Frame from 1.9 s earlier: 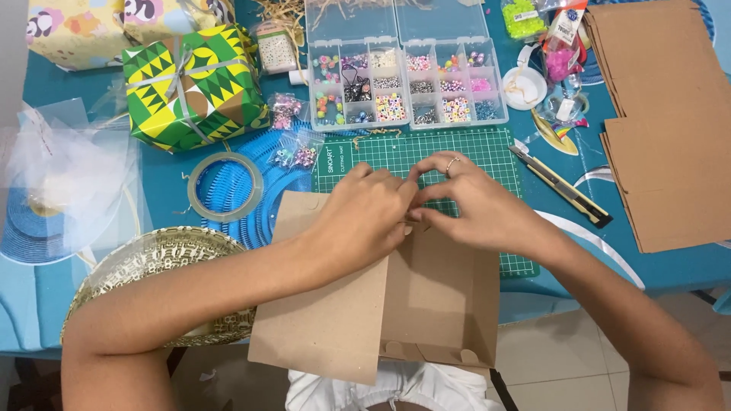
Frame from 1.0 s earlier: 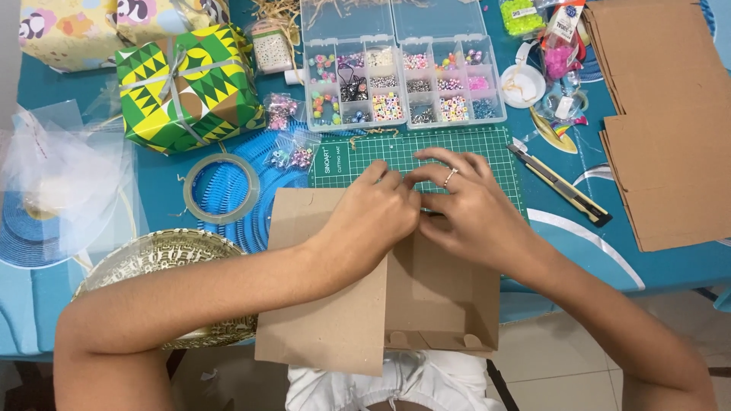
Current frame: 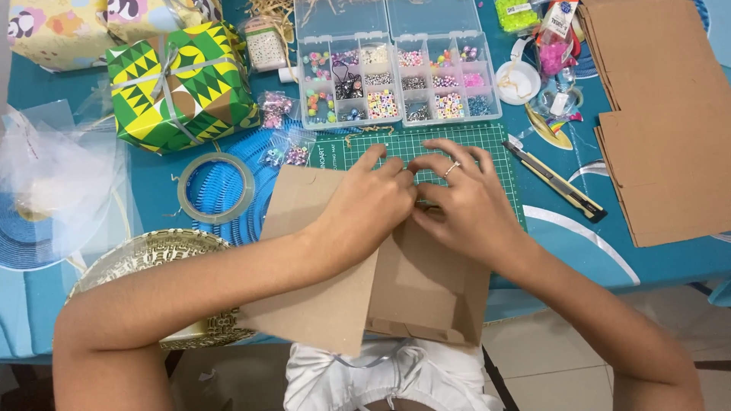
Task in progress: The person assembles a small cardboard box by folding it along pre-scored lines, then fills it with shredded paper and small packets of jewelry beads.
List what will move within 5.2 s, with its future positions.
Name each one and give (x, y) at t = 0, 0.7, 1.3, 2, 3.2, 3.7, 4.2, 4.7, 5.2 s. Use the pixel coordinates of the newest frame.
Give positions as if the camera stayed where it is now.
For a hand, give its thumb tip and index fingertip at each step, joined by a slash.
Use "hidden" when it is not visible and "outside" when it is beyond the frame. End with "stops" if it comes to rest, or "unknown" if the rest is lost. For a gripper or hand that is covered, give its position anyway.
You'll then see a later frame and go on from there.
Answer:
brown cardboard box: (377, 269) (385, 212) (390, 172) (389, 180) (391, 210) (359, 180) (351, 179) (349, 172) (343, 167)
left hand: (393, 197)/(403, 192) (255, 198)/(267, 238) (335, 187)/(317, 139) (318, 180)/(316, 145) (474, 142)/(505, 134) (435, 238)/(431, 237) (411, 241)/(410, 235) (402, 237)/(398, 232) (395, 230)/(392, 229)
right hand: (415, 207)/(420, 201) (476, 168)/(468, 199) (472, 158)/(474, 139) (463, 175)/(466, 156) (477, 145)/(479, 154) (442, 206)/(445, 199) (436, 209)/(439, 208) (424, 206)/(427, 208) (419, 208)/(420, 204)

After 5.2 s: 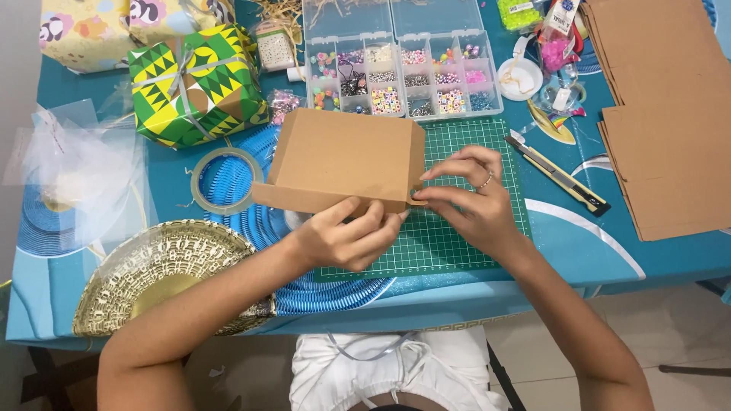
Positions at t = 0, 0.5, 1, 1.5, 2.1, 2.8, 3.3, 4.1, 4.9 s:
brown cardboard box: (345, 160) (347, 158) (347, 158) (348, 159) (345, 159) (346, 158) (348, 157) (322, 180) (318, 179)
left hand: (394, 219)/(392, 218) (398, 213)/(389, 221) (408, 206)/(387, 222) (408, 207)/(385, 224) (402, 209)/(384, 225) (399, 209)/(397, 214) (403, 208)/(384, 219) (350, 266)/(345, 264) (353, 256)/(354, 258)
right hand: (418, 199)/(419, 195) (419, 192)/(425, 192) (417, 199)/(424, 200) (417, 194)/(423, 204) (407, 193)/(416, 208) (416, 185)/(416, 191) (419, 184)/(425, 191) (367, 239)/(369, 238) (364, 245)/(367, 242)

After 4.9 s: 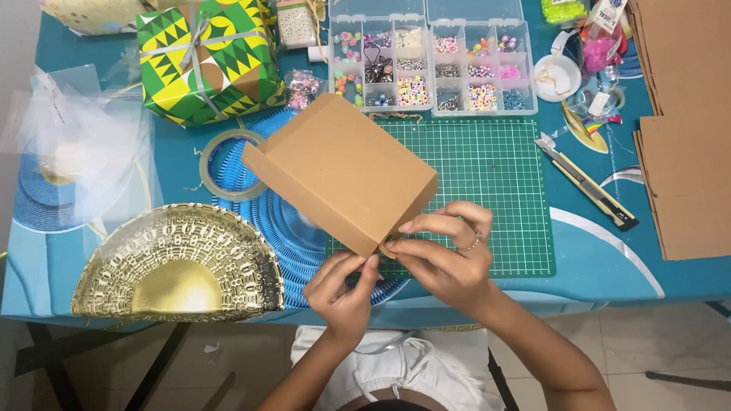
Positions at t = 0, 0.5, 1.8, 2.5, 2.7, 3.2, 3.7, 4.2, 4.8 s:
brown cardboard box: (342, 172) (347, 172) (332, 198) (359, 183) (396, 188) (419, 204) (428, 206) (432, 195) (421, 183)
left hand: (371, 256)/(371, 258) (392, 273)/(382, 247) (409, 292)/(392, 273) (401, 298)/(400, 253) (298, 277)/(287, 282) (379, 250)/(380, 238) (387, 262)/(392, 264) (412, 269)/(406, 271) (396, 257)/(397, 257)
right hand: (387, 248)/(390, 245) (393, 242)/(399, 246) (407, 238)/(414, 251) (434, 236)/(434, 243) (491, 203)/(488, 216) (418, 266)/(416, 272) (407, 283)/(404, 293) (432, 261)/(428, 273) (426, 257)/(434, 259)

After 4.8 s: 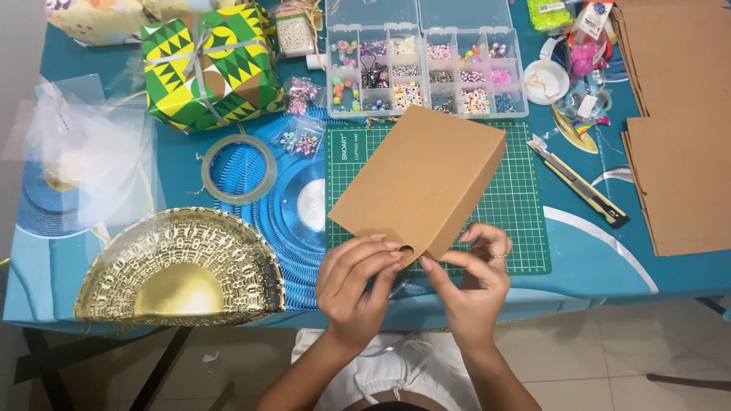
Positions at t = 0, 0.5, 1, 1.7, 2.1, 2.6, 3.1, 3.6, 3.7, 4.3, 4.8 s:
brown cardboard box: (418, 185) (421, 182) (411, 177) (409, 177) (411, 175) (419, 180) (429, 177) (421, 170) (420, 170) (416, 173) (411, 184)
left hand: (395, 257)/(397, 256) (394, 251)/(392, 249) (411, 255)/(404, 256) (412, 256)/(407, 254) (416, 250)/(409, 248) (413, 258)/(418, 257) (410, 253)/(415, 254) (408, 251)/(417, 247) (418, 249)/(418, 246) (416, 249)/(425, 217) (319, 196)/(314, 140)
right hand: (425, 258)/(433, 259) (421, 249)/(430, 264) (424, 252)/(426, 250) (422, 252)/(427, 252) (427, 255)/(430, 250) (435, 256)/(436, 244) (428, 262)/(428, 239) (423, 267)/(426, 238) (442, 256)/(432, 238) (450, 245)/(453, 228) (439, 143)/(452, 84)

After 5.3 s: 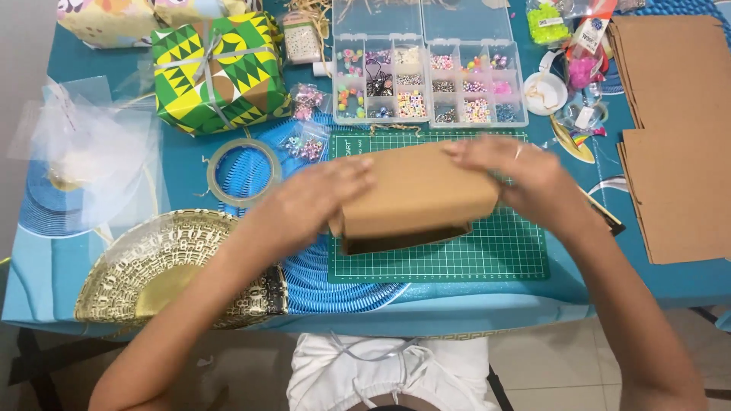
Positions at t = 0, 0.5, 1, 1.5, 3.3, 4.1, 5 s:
brown cardboard box: (413, 196) (418, 211) (418, 219) (428, 186) (446, 172) (446, 172) (433, 174)
bunch of shredded paper: hidden hidden hidden hidden hidden outside (450, 222)
left hand: (344, 199)/(370, 175) (366, 263)/(385, 216) (364, 260)/(384, 201) (383, 83)/(371, 126) unknown
right hand: (471, 175)/(455, 161) (480, 243)/(456, 202) (486, 263)/(463, 201) (491, 109)/(510, 107) (530, 4)/(521, 9) (570, 11)/outside (526, 233)/(498, 205)

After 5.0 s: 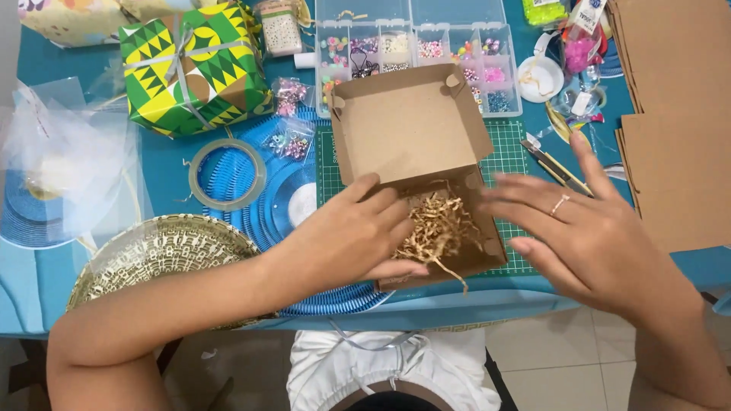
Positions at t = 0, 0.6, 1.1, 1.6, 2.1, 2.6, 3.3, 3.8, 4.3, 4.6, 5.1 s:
bunch of shredded paper: (434, 228) (426, 234) (423, 240) (417, 240) (404, 238) (419, 237) stops
small packet of purple beads: (296, 145) (296, 145) (296, 145) (296, 145) (296, 145) (287, 131) (284, 139) (434, 213) (391, 242) (383, 230) (383, 230)
left hand: (431, 276)/(392, 228) (413, 289)/(396, 258) (387, 309)/(402, 234) (367, 266)/(399, 258) (186, 78)/(218, 86) (285, 143)/(280, 144) (289, 146)/(292, 121) (395, 246)/(394, 214) (375, 290)/(368, 240) (320, 186)/(333, 176) (278, 129)/(274, 138)
right hand: (512, 240)/(484, 210) (452, 270)/(447, 254) (470, 275)/(450, 245) (448, 266)/(429, 234) (420, 270)/(408, 232) (475, 265)/(444, 231) (479, 189)/(457, 186) (447, 191)/(431, 180) (415, 253)/(392, 235) (417, 244)/(396, 212) (477, 220)/(458, 185)

